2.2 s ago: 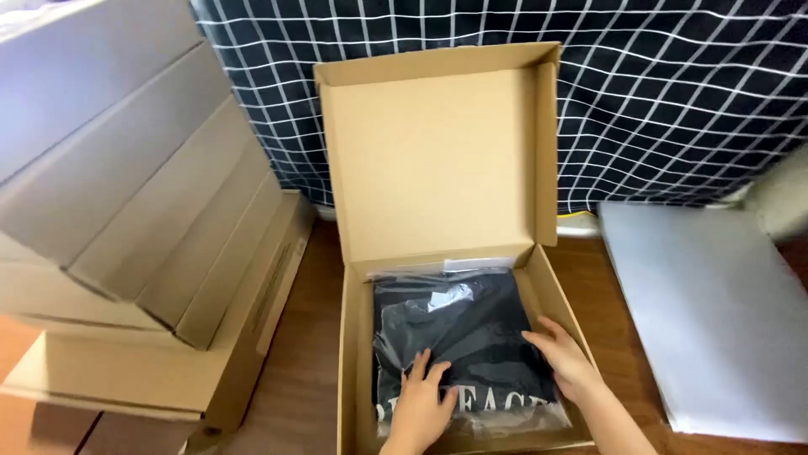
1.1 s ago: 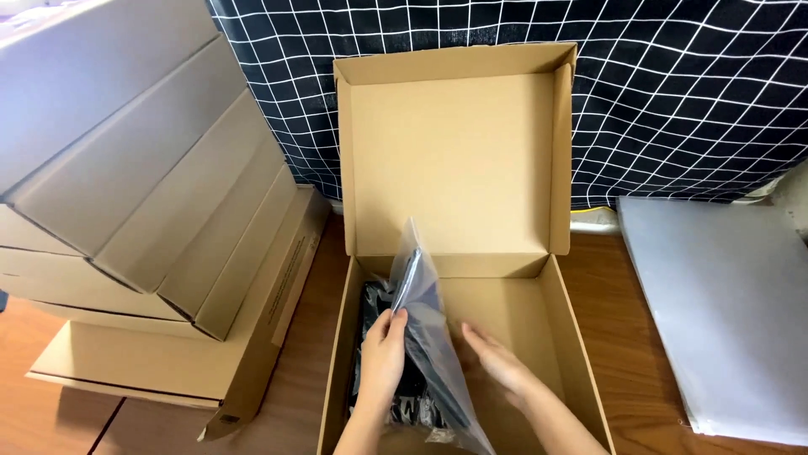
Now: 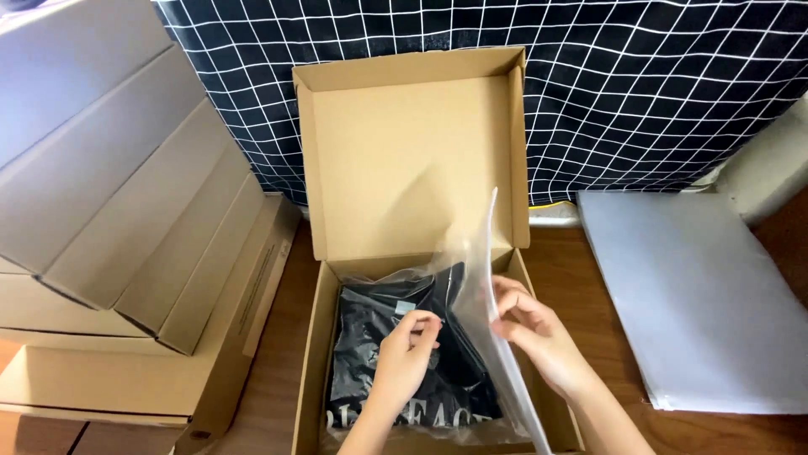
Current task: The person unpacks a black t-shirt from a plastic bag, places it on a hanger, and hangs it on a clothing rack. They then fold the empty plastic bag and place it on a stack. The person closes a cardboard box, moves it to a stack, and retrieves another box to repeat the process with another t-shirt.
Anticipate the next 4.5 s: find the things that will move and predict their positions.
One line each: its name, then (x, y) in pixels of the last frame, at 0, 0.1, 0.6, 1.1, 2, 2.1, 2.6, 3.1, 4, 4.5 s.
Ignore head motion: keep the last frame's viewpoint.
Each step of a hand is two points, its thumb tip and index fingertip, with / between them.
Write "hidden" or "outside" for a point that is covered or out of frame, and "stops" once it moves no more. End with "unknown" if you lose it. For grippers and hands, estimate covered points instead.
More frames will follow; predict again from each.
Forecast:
clear plastic zip bag: (436, 348) (430, 345) (414, 346) (421, 346) (430, 345) (430, 347) (428, 348) (429, 344) (414, 350) (401, 353)
left hand: (436, 320)/(441, 325) (451, 322)/(452, 339) (530, 434)/(480, 439) (505, 391)/(487, 401) (501, 418)/(483, 435) (498, 421)/(483, 434) (489, 429)/(478, 442) (459, 429)/(455, 446) (470, 340)/(458, 357) (458, 344)/(441, 365)
right hand: (491, 324)/(498, 331) (487, 314)/(492, 320) (462, 302)/(465, 307) (491, 310)/(508, 340) (507, 404)/(531, 447) (512, 412)/(538, 444) (520, 378)/(529, 410) (535, 282)/(538, 307) (489, 294)/(498, 320) (503, 208)/(501, 233)

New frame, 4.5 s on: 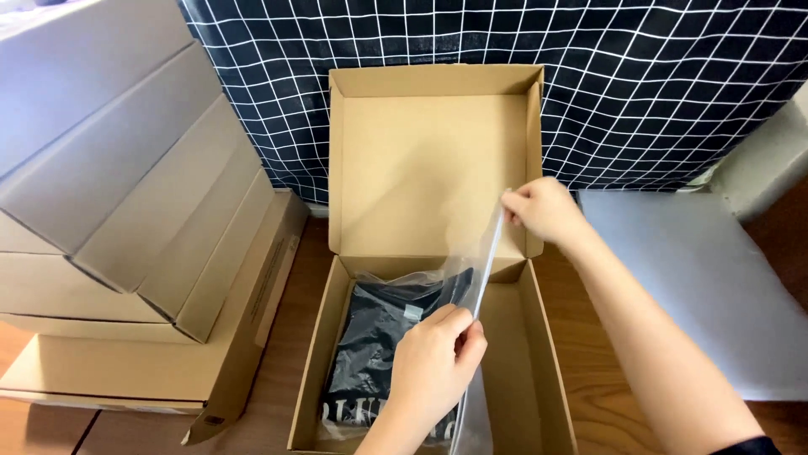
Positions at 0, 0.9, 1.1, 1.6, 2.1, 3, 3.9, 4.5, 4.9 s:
black printed t-shirt: (385, 354) (385, 354) (385, 354) (487, 360) (502, 367) (488, 370) (536, 360) (550, 327) (603, 310)
clear plastic zip bag: (414, 339) (426, 349) (431, 346) (523, 339) (548, 355) (532, 355) (571, 367) (476, 326) (419, 299)
left hand: (470, 329)/(454, 349) (484, 329)/(470, 360) (481, 327)/(466, 361) (502, 313)/(492, 357) (579, 356)/(560, 387) (417, 341)/(404, 332) (441, 340)/(442, 343) (339, 294)/(338, 290) (293, 283)/(292, 286)
right hand: (511, 202)/(509, 225) (492, 286)/(497, 311) (524, 278)/(516, 300) (648, 243)/(638, 267) (618, 326)/(608, 324) (533, 325)/(541, 305) (591, 326)/(582, 322) (625, 289)/(602, 297) (687, 280)/(666, 274)

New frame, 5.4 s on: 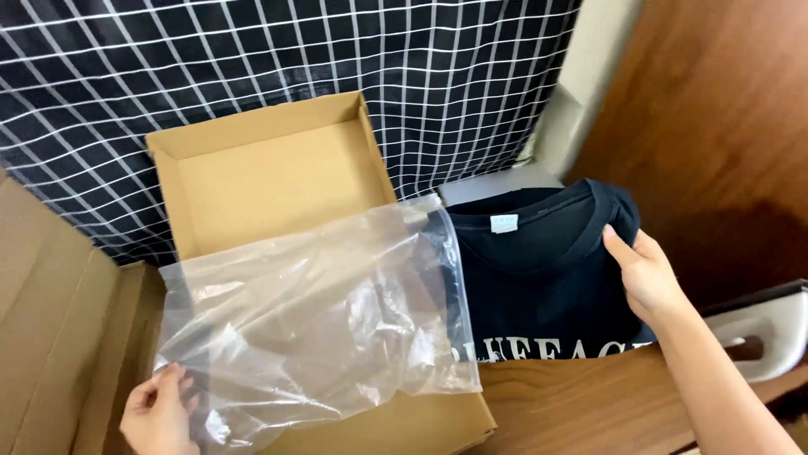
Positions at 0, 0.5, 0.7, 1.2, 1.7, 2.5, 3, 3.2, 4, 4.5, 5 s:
black printed t-shirt: (543, 278) (647, 309) (673, 307) (668, 396) outside outside hidden hidden hidden hidden hidden
clear plastic zip bag: (316, 322) (322, 319) (332, 323) hidden hidden hidden hidden hidden hidden hidden hidden
left hand: (175, 365)/(172, 374) (208, 365)/(193, 364) (228, 364)/(179, 352) (499, 422)/(512, 377) outside unknown
right hand: (606, 227)/(587, 224) (704, 248)/(679, 246) (736, 256)/(707, 249) (738, 317)/(690, 297) (638, 368)/(600, 368) outside unknown

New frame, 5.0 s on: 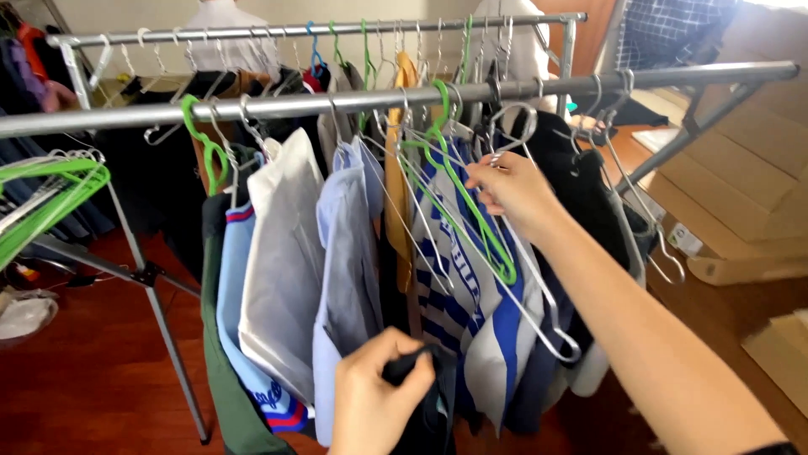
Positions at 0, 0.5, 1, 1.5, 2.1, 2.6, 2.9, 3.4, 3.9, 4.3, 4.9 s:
black printed t-shirt: (427, 404) outside outside outside (552, 396) (576, 404) (596, 421) (621, 436) (556, 446) outside outside
silver metal hanger: (520, 227) (692, 344) outside (803, 326) (639, 351) (653, 348) (652, 349) (630, 357) (591, 370) (525, 389) (527, 417)
left hand: (425, 358)/(418, 370) (531, 352)/(510, 371) (629, 382)/(624, 397) (605, 348)/(611, 345) (473, 289)/(477, 289) (483, 293)/(484, 291) (499, 326)/(491, 322) (512, 355)/(511, 339) (463, 366)/(463, 361) (407, 377)/(410, 376) (398, 391)/(402, 388)
right hand: (470, 168)/(473, 174) (725, 276)/(686, 294) outside (731, 318)/(727, 356) (663, 309)/(660, 351) (681, 315)/(668, 357) (675, 304)/(682, 354) (612, 291)/(625, 346) (609, 369)/(601, 339) (679, 437)/(678, 438) outside/(673, 451)

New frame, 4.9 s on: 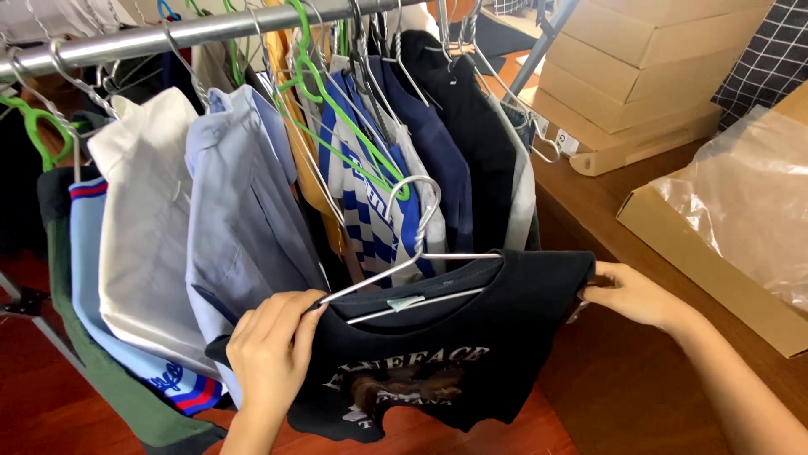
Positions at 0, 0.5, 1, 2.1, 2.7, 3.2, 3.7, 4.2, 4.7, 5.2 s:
black printed t-shirt: (417, 354) (439, 389) (553, 384) (615, 128) (581, 123) (604, 161) (604, 161) (604, 161) hidden hidden
clear plastic zip bag: (745, 202) (745, 202) (745, 202) (745, 202) (745, 202) (745, 202) (745, 202) outside outside outside
silver metal hanger: (417, 274) (457, 312) (548, 291) (568, 21) (513, 33) (529, 34) hidden hidden hidden hidden
left hand: (315, 302)/(319, 299) (354, 319)/(358, 314) (390, 300)/(392, 300) (419, 208)/(430, 214) (463, 218)/(476, 227) (605, 267)/(611, 276) (739, 275)/(747, 287) (735, 268)/(739, 282) (670, 153)/(649, 170) (702, 178)/(684, 195)
right hand: (579, 295)/(558, 295) (567, 312)/(549, 312) (710, 307)/(699, 284) (627, 63)/(628, 56) (558, 108)/(543, 94) (725, 244)/(716, 242) outside outside outside outside

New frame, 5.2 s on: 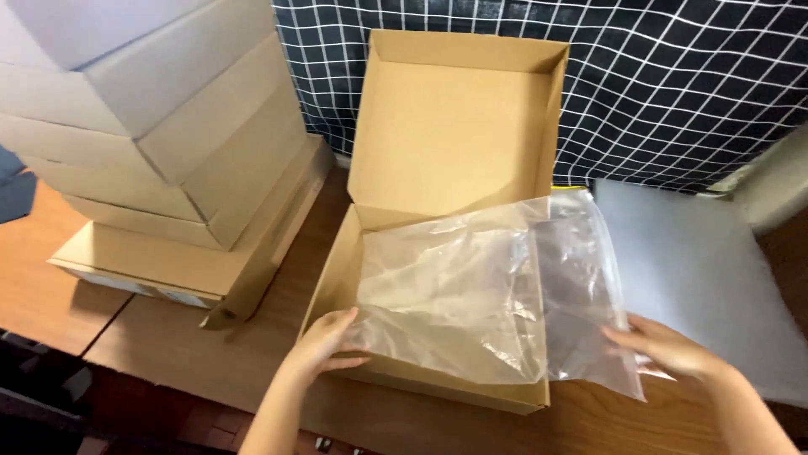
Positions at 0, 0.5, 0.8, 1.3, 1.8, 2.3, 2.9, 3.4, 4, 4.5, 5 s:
clear plastic zip bag: (492, 293) (491, 296) (487, 269) (437, 308) (433, 315) (428, 324) (430, 327) (433, 331) (436, 335) (428, 322) (430, 313)
left hand: (358, 307)/(358, 314) (367, 304)/(350, 311) (345, 278)/(338, 301) (293, 341)/(291, 367) (300, 318)/(302, 333) (284, 297)/(280, 331) (280, 356)/(287, 394) (281, 365)/(277, 389) (287, 309)/(287, 311) (301, 283)/(306, 290) (282, 297)/(269, 282)
right hand: (607, 331)/(607, 313) (594, 241)/(596, 246) (613, 232)/(613, 241) (570, 245)/(567, 254) (561, 271)/(561, 270) (560, 284)/(561, 279) (579, 341)/(571, 365) (578, 334)/(574, 344) (557, 288)/(558, 283) (538, 276)/(547, 281) (540, 274)/(545, 270)

